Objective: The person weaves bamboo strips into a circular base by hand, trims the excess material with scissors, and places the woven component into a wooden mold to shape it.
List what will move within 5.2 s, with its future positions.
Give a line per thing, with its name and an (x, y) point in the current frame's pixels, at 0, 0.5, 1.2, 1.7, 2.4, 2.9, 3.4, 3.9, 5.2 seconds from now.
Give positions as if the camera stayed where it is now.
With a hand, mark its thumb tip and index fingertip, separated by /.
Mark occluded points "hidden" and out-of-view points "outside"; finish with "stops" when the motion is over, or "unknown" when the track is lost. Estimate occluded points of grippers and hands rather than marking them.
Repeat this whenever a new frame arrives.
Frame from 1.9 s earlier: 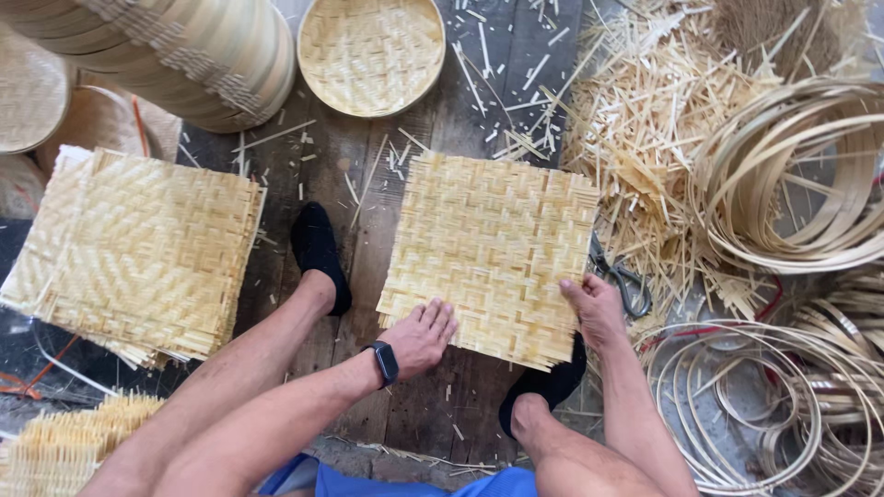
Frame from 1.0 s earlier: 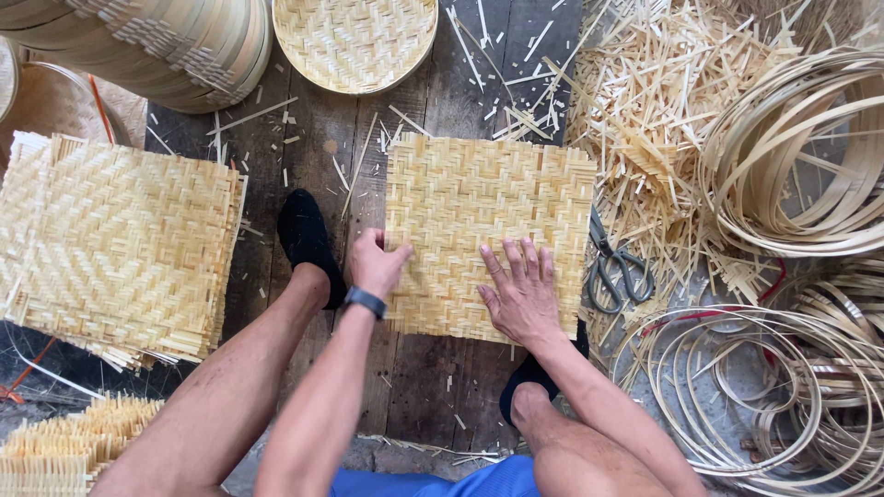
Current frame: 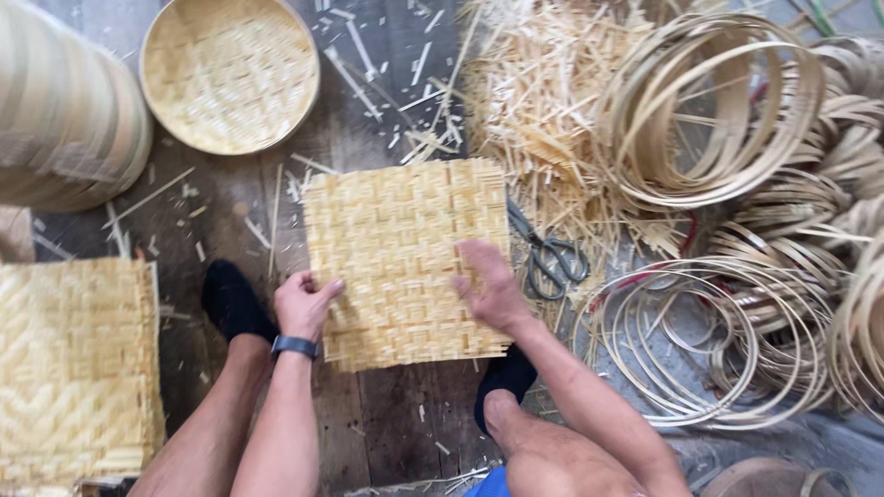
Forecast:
thin bamboo hoop: hidden (735, 115) (571, 176) (513, 212) (560, 425) (516, 379) (489, 339) (441, 263) (426, 283)
left hand: (339, 284)/(326, 274) (332, 283)/(316, 275) (401, 220)/(439, 208) (371, 274)/(403, 277) (431, 305)/(435, 346) (393, 283)/(398, 324) (365, 278)/(380, 311) (271, 266)/(322, 273) (274, 263)/(292, 292)
right hand: (451, 276)/(454, 244) (635, 150)/(636, 148) (715, 236)/(702, 258) (646, 235)/(607, 251) (434, 357)/(507, 320) (461, 277)/(529, 268) (527, 213)/(564, 240) (593, 209)/(553, 226) (556, 210)/(554, 250)

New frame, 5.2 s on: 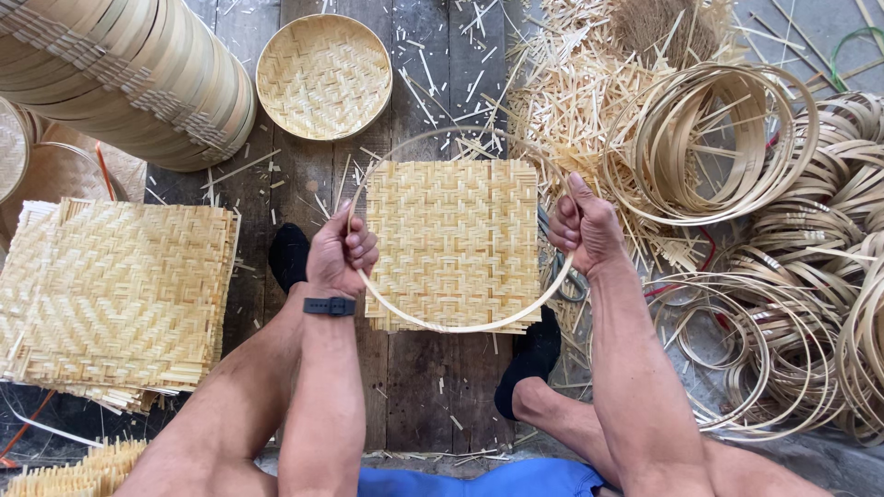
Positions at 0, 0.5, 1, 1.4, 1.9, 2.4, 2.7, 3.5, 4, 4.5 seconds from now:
square woven bamboo mat: (453, 244) (453, 244) (453, 244) (453, 244) (453, 244) (453, 244) (453, 244) (453, 243) (452, 257) (449, 264)
thin bamboo hoop: (463, 228) (447, 225) (452, 240) (451, 239) (454, 242) (451, 247) (453, 252) (453, 254) (453, 265) (449, 268)
left hand: (341, 203)/(353, 226) (367, 227)/(358, 215) (384, 242)/(371, 226) (380, 239)/(372, 227) (385, 244)/(376, 236) (380, 249)/(373, 244) (384, 252)/(376, 246) (450, 172)/(453, 167) (451, 171)/(442, 188) (450, 173)/(445, 186)
right hand: (574, 172)/(571, 207) (527, 215)/(533, 208) (523, 233)/(529, 224) (524, 234)/(530, 230) (524, 238)/(533, 233) (524, 243)/(531, 239) (511, 236)/(524, 219) (451, 201)/(458, 178) (474, 172)/(474, 171) (498, 191)/(499, 210)

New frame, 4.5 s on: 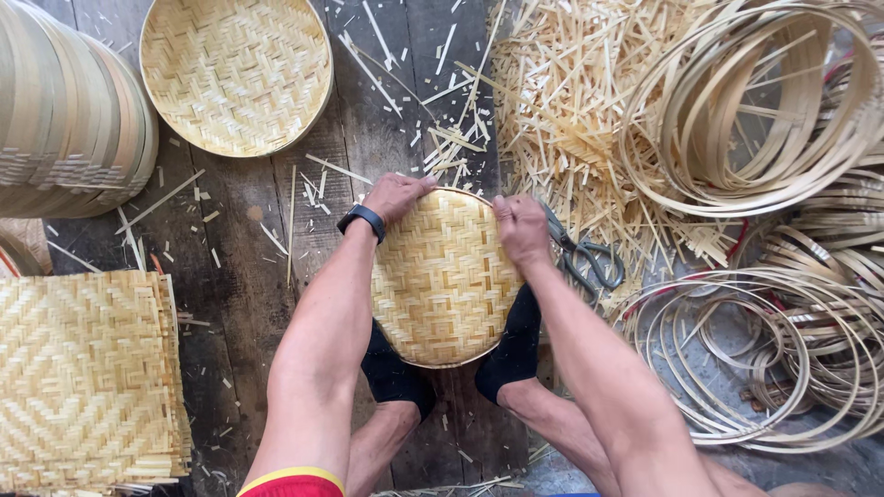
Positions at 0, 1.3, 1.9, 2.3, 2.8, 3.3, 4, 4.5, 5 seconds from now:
square woven bamboo mat: (445, 276) (434, 227) (423, 251) (433, 249) (442, 287) (441, 284) (431, 289) stops
thin bamboo hoop: (445, 277) (435, 228) (423, 252) (433, 249) (442, 287) (441, 284) (431, 289) stops
large metal scissors: (575, 253) (575, 253) (575, 253) (575, 253) (575, 253) (563, 266) (531, 262) stops
left hand: (434, 181)/(429, 191) (323, 225)/(327, 240) (317, 251)/(331, 255) (298, 260)/(327, 257) (336, 276)/(344, 270) (473, 244)/(395, 250) (486, 291)/(437, 249) (483, 309)/(453, 253) (473, 330)/(471, 270)
right hand: (497, 200)/(500, 219) (580, 136)/(568, 155) (519, 251)/(524, 248) (580, 248)/(534, 251) (546, 274)/(542, 262) (568, 303)/(576, 290) (546, 270)/(562, 265) (535, 271)/(556, 270) (538, 274)/(565, 274)

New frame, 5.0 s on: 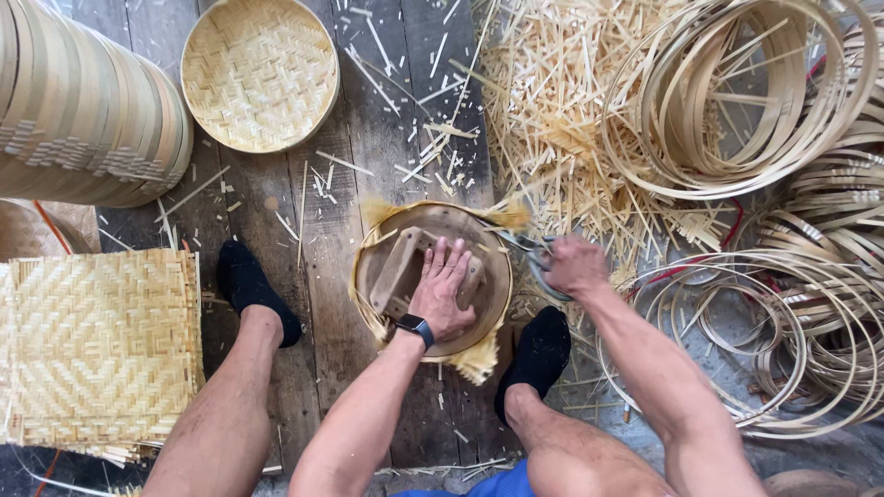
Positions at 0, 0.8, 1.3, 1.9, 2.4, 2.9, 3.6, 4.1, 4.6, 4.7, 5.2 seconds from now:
large metal scissors: (532, 250) (512, 242) (507, 239) (510, 241) (503, 232) (498, 236) (510, 237) (510, 238) (509, 239) (527, 246) (503, 239)
left hand: (469, 308)/(466, 249) (489, 279)/(433, 252) (485, 298)/(442, 248) (474, 320)/(450, 259) (463, 334)/(454, 270) (480, 262)/(408, 247) (483, 292)/(429, 242) (477, 307)/(444, 244) (468, 320)/(459, 254) (465, 324)/(462, 261) (485, 272)/(426, 253)
right hand: (537, 261)/(565, 263) (519, 257)/(545, 236) (513, 250)/(543, 239) (527, 246)/(540, 243) (528, 240)/(540, 235) (511, 257)/(536, 235) (528, 252)/(544, 244) (527, 245)/(542, 244) (520, 247)/(543, 250) (551, 245)/(563, 255) (520, 245)/(534, 244)

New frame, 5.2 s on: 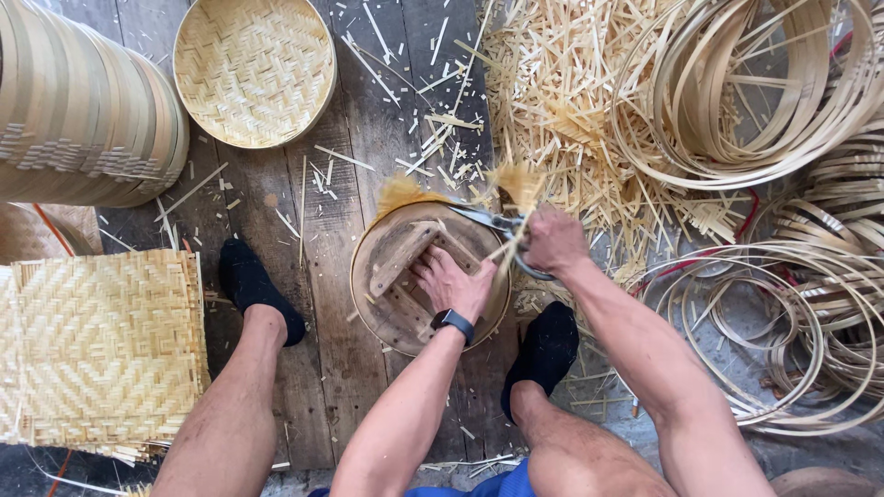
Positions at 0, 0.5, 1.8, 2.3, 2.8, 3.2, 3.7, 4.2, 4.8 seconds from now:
large metal scissors: (508, 229) (506, 226) (534, 234) (534, 231) (577, 187) (564, 224) stops
left hand: (489, 264)/(429, 245) (493, 289)/(445, 249) (460, 342)/(468, 276) (440, 354)/(461, 290) (459, 320)/(461, 298) (475, 211)/(470, 184) (474, 196)/(465, 194) (470, 192)/(454, 200) (373, 234)/(368, 238)
right hand: (525, 236)/(540, 234) (533, 235)/(542, 231) (548, 247)/(572, 240) (553, 237)/(565, 236) (568, 205)/(599, 216) (571, 265)/(600, 237) (508, 254)/(510, 256) (504, 255)/(509, 260) (504, 279)/(508, 279)

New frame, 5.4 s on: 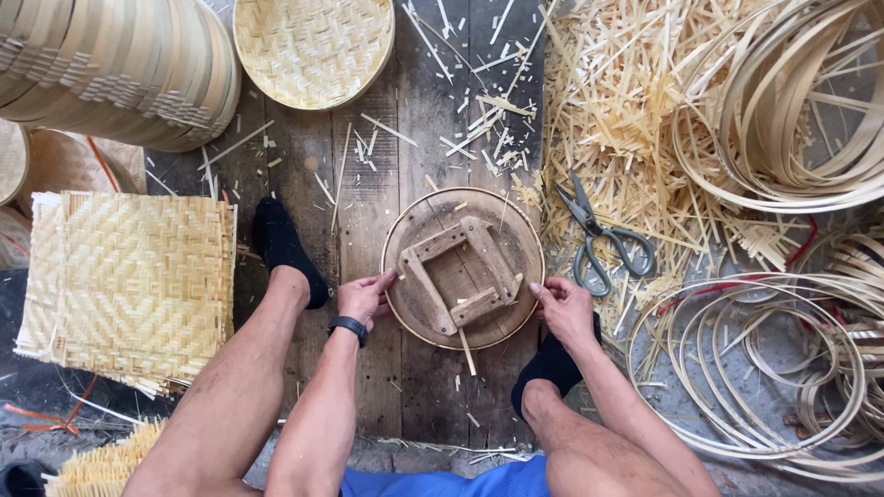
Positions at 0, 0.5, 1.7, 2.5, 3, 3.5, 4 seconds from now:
square woven bamboo mat: hidden hidden (459, 213) (356, 134) outside outside outside
thin bamboo hoop: (463, 268) (476, 241) (459, 213) (356, 134) outside outside outside
round wooden mold: (463, 268) (474, 240) (549, 271) (470, 240) stops
left hand: (390, 272)/(391, 277) (446, 314)/(436, 312) (401, 245)/(396, 216) (340, 208)/(349, 203) (336, 68)/(342, 61) (249, 305)/(234, 261) (284, 304)/(276, 257)
right hand: (535, 287)/(538, 284) (545, 276)/(545, 275) (639, 265)/(587, 237) (535, 308)/(506, 324) (529, 307)/(512, 320) (530, 313)/(513, 325) (524, 312)/(509, 322)

